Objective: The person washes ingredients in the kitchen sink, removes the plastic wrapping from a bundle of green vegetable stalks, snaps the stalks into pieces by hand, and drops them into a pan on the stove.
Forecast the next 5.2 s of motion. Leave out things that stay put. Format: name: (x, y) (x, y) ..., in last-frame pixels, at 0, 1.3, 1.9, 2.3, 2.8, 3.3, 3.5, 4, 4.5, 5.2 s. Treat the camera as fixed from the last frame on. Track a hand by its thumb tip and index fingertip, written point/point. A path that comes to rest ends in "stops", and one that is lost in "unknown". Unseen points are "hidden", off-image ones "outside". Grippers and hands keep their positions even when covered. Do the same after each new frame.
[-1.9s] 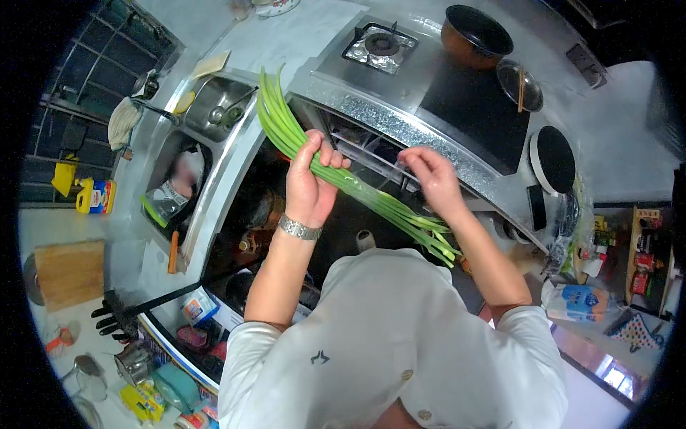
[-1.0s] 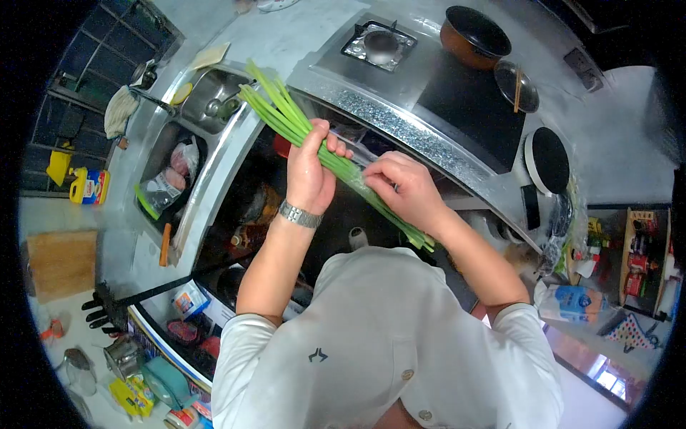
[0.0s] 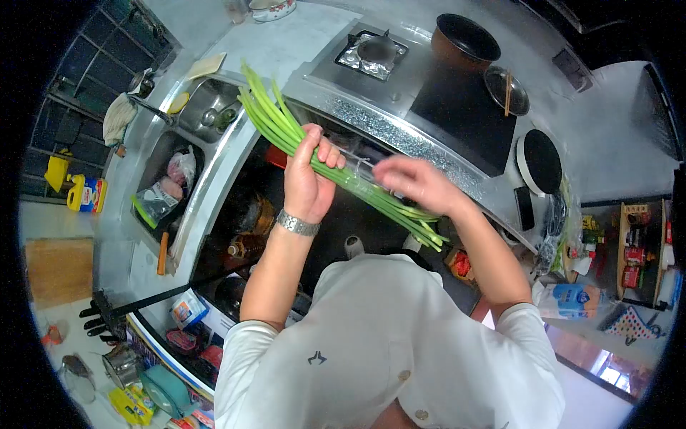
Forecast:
bundle of green garlic stalks: (330, 172) (300, 127) (305, 161) (305, 163) (304, 164) (302, 157) (303, 155) (307, 148) (311, 141) (300, 154)
clear plastic wrap strip: (362, 188) (371, 156) (356, 176) (355, 180) (353, 179) (356, 174) (356, 172) (359, 169) (365, 163) (342, 174)
left hand: (314, 130)/(317, 129) (242, 103)/(270, 89) (247, 122)/(249, 123) (248, 125)/(250, 124) (249, 124)/(252, 121) (249, 121)/(252, 116) (249, 118)/(252, 115) unknown
right hand: (381, 182)/(378, 173) (386, 189)/(392, 174) (375, 208)/(380, 176) (368, 188)/(370, 173) (359, 173)/(364, 172) (370, 189)/(375, 179) (371, 185)/(376, 182) (372, 181)/(381, 178) (368, 203)/(361, 189) (446, 179)/(436, 180)

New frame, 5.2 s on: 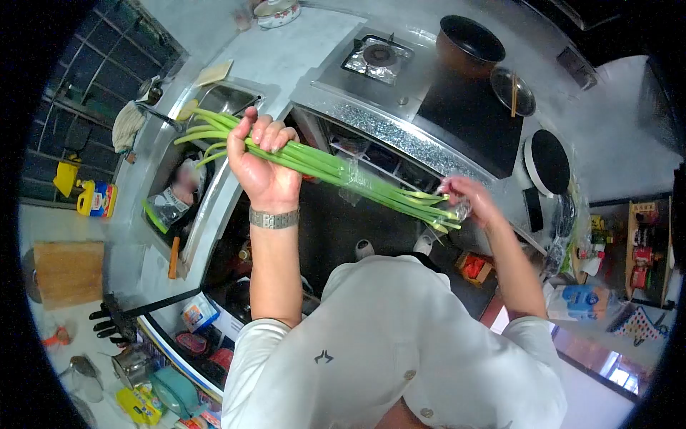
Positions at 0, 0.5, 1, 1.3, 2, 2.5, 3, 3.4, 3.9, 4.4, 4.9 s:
bundle of green garlic stalks: (309, 161) (323, 180) (329, 144) (325, 178) (316, 164) (284, 143) (276, 158) (313, 179) (322, 171) (312, 168) (314, 169)
clear plastic wrap strip: (350, 180) (365, 208) (373, 171) (387, 197) (388, 173) (404, 226) (419, 203) (377, 210) (365, 187) (353, 174) (343, 170)
left hand: (245, 120)/(250, 114) (267, 122)/(282, 104) (246, 111)/(251, 106) (266, 106)/(278, 95) (247, 102)/(252, 94) (197, 120)/(202, 117) (306, 154)/(305, 149) (335, 181)/(335, 154) (342, 173)/(345, 156) (336, 166)/(337, 169) (340, 161)/(344, 151)
right hand: (454, 183)/(444, 183) (385, 210)/(379, 212) (380, 205)/(375, 210) (439, 144)/(436, 149) (484, 105)/(480, 111) (434, 211)/(434, 218) (408, 149)/(408, 161) (335, 201)/(336, 212) (352, 133)/(340, 141) (367, 163)/(367, 172) (341, 172)/(331, 179)

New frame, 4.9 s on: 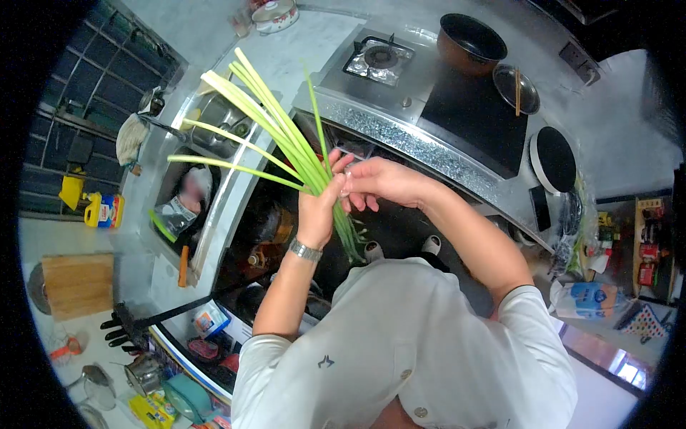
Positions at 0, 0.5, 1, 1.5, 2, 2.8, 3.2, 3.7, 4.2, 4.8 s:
bundle of green garlic stalks: (318, 180) (320, 180) (327, 181) (321, 174) (323, 172) (325, 172) (329, 176) (328, 176) (334, 179) (326, 170)
clear plastic wrap strip: (347, 180) (351, 192) (355, 195) (347, 185) (354, 171) (365, 166) (366, 174) (368, 183) (374, 168) (371, 162)
left hand: (343, 172)/(348, 161) (343, 176)/(346, 171) (353, 184)/(353, 184) (342, 170)/(344, 173) (348, 171)/(352, 169) (346, 167)/(349, 158) (354, 174)/(353, 173) (354, 177)/(353, 172) (361, 177)/(360, 171) (352, 169)/(354, 168)
right hand: (345, 183)/(336, 190) (355, 183)/(356, 197) (358, 191)/(359, 203) (354, 183)/(350, 171) (360, 167)/(352, 166) (378, 129)/(369, 132) (372, 147)/(366, 149) (364, 162)/(362, 161) (385, 136)/(372, 136) (363, 175)/(358, 168)

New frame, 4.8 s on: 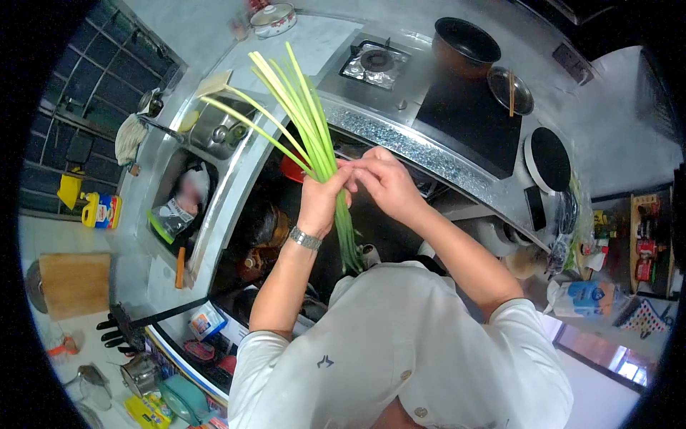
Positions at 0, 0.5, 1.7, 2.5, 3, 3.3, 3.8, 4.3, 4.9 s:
bundle of green garlic stalks: (324, 168) (331, 171) (319, 169) (263, 177) (230, 183) (214, 187) (201, 188) (221, 159) (280, 139)
clear plastic wrap strip: (367, 160) (365, 156) (387, 144) hidden hidden (301, 156) stops
left hand: (349, 167)/(351, 167) (356, 171)/(355, 170) (342, 164)/(346, 161) (284, 170)/(286, 172) (248, 179)/(249, 181) (233, 189)/(234, 190) (222, 198)/(223, 198) (244, 176)/(245, 177) (314, 165)/(312, 158)
right hand: (359, 172)/(354, 166) (371, 138)/(360, 140) (379, 145)/(369, 137) (370, 147)/(364, 144) (340, 151)/(334, 155) (314, 148)/(310, 154) (296, 139)/(305, 147) (256, 179)/(249, 175) (368, 162)/(344, 142)

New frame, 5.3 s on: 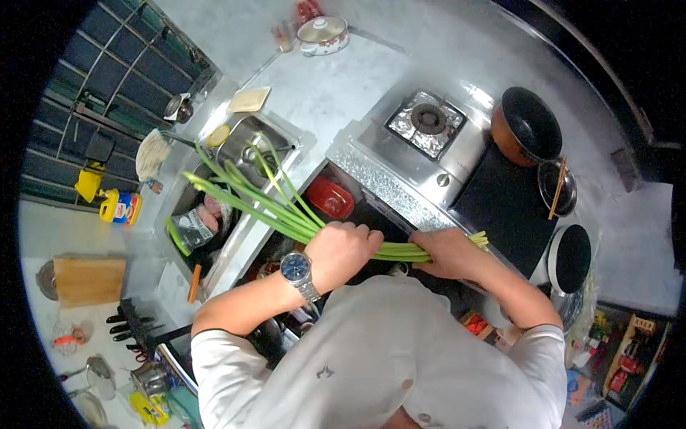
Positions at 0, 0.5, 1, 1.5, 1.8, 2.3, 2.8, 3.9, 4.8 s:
bundle of green garlic stalks: (338, 242) (313, 173) (295, 101) (304, 124) (300, 111) (305, 118) stops
pair of wooden chopsticks: (557, 190) (557, 190) (557, 190) (557, 190) (557, 190) (561, 182) (562, 181) (533, 141) (533, 141)
shallow stainless steel bowl: (557, 188) (557, 188) (557, 188) (557, 188) (557, 188) (557, 188) (557, 188) (553, 188) (496, 239)
left hand: (366, 248)/(366, 243) (338, 184)/(339, 180) (300, 105)/(304, 103) (330, 144)/(342, 130) (331, 142)/(334, 134) (332, 142)/(341, 127) (337, 159)/(337, 128) (355, 180)/(357, 154) (352, 168)/(358, 153)
right hand: (419, 268)/(418, 245) (401, 223)/(404, 209) (340, 138)/(347, 132) (338, 152)/(341, 150) (347, 137)/(353, 128) (549, 201)/(555, 205) (558, 197)/(560, 201) (567, 212)/(568, 224) (515, 269)/(516, 266)

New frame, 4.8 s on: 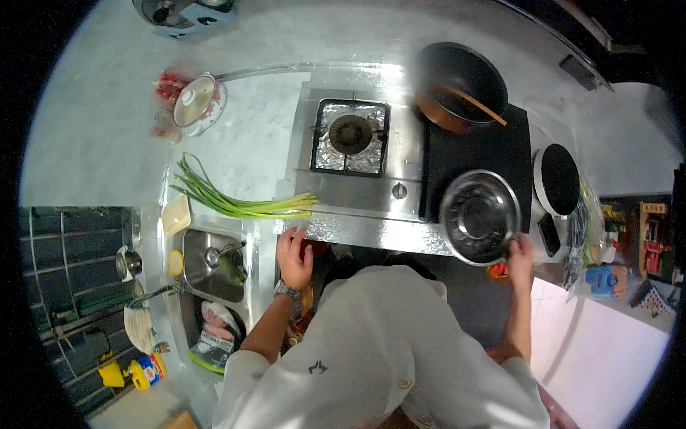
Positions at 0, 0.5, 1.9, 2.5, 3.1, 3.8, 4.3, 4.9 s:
shallow stainless steel bowl: (480, 217) (350, 129) (329, 130) stops
left hand: (307, 246)/(303, 230) (277, 252)/(276, 239) (260, 212)/(262, 203) (253, 225)/(253, 218) (243, 215)/(245, 208) (248, 213)/(247, 208) (242, 218)/(243, 211) (242, 217)/(239, 212)
right hand: (512, 240)/(511, 233) (390, 146)/(390, 147) (261, 216)/(259, 200) (255, 222)/(266, 216) (253, 211)/(259, 212) (253, 205)/(264, 205) (252, 211)/(261, 203) (251, 209)/(258, 201)

